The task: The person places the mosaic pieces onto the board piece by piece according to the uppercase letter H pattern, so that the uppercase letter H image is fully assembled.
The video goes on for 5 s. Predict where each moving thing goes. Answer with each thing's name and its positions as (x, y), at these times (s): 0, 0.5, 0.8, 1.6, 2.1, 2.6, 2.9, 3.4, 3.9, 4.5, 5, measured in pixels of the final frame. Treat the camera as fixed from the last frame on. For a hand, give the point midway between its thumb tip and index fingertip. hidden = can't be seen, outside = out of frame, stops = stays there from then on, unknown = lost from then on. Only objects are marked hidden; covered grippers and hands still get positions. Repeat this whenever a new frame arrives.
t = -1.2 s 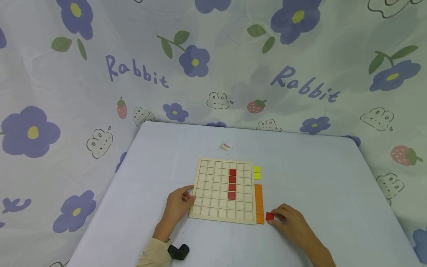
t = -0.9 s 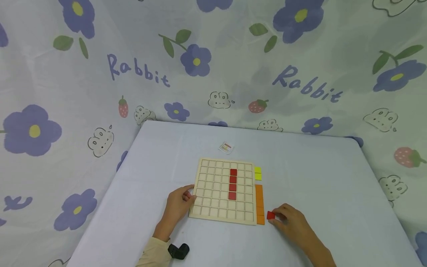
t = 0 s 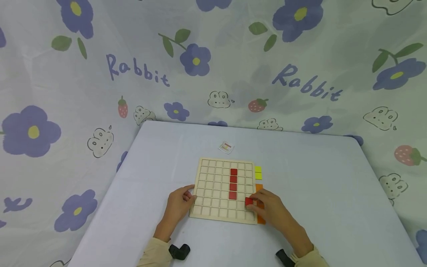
red square tile: (249, 201) (241, 200) (236, 202) (233, 203) stops
right hand: (245, 207) (237, 206) (232, 207) (228, 209) (229, 208) (228, 208) (228, 208) (229, 208) (234, 204) (259, 180) (261, 172)

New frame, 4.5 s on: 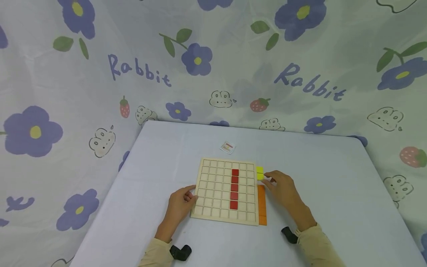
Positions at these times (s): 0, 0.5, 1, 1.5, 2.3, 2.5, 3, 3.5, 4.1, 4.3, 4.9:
yellow square tile: (260, 170) (260, 170) (260, 169) (260, 168) (262, 167) (262, 167) (262, 167) (262, 167) (259, 166) (255, 166) (235, 173)
right hand: (261, 180) (263, 172) (260, 171) (258, 170) (261, 170) (261, 170) (261, 169) (260, 170) (257, 169) (253, 169) (232, 177)

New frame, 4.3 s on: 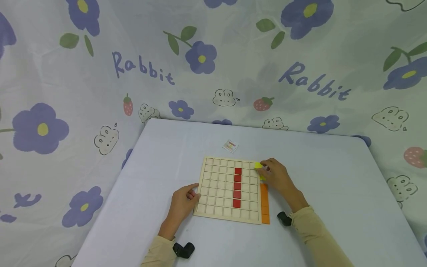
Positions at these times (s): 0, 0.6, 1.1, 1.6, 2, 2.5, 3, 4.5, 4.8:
yellow square tile: (258, 165) (238, 172) (230, 179) (229, 184) stops
right hand: (256, 168) (236, 176) (227, 183) (226, 187) (226, 188) (227, 187) (247, 178) (262, 179) (263, 179)

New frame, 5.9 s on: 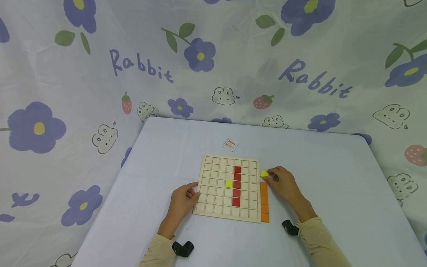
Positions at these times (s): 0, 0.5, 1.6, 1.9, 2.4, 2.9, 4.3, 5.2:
yellow square tile: (265, 174) (265, 173) (261, 174) (256, 174) (244, 176) (231, 181) (221, 182) (221, 182)
right hand: (263, 177) (263, 177) (259, 177) (253, 178) (242, 181) (228, 185) (217, 186) (219, 184)

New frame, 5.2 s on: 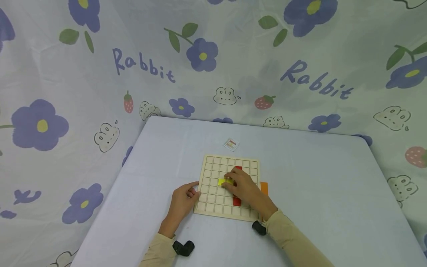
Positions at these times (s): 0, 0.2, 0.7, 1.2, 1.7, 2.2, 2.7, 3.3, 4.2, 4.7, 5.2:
orange square tile: (264, 186) (264, 186) (264, 186) (264, 186) (264, 186) (264, 184) (265, 184) (266, 182) (266, 180) (261, 178) (256, 176)
right hand: (220, 184) (228, 182) (248, 179) (260, 182) (262, 186) (263, 187) (264, 186) (264, 185) (264, 184) (259, 181) (254, 180)

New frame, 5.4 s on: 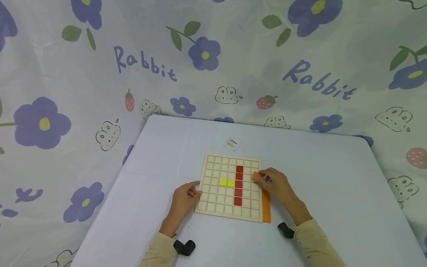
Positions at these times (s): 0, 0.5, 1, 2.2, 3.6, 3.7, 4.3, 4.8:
orange square tile: (256, 175) (253, 174) (241, 172) (220, 167) stops
right hand: (254, 179) (250, 178) (238, 177) (217, 168) (213, 167) (213, 167) (213, 167) (217, 163)

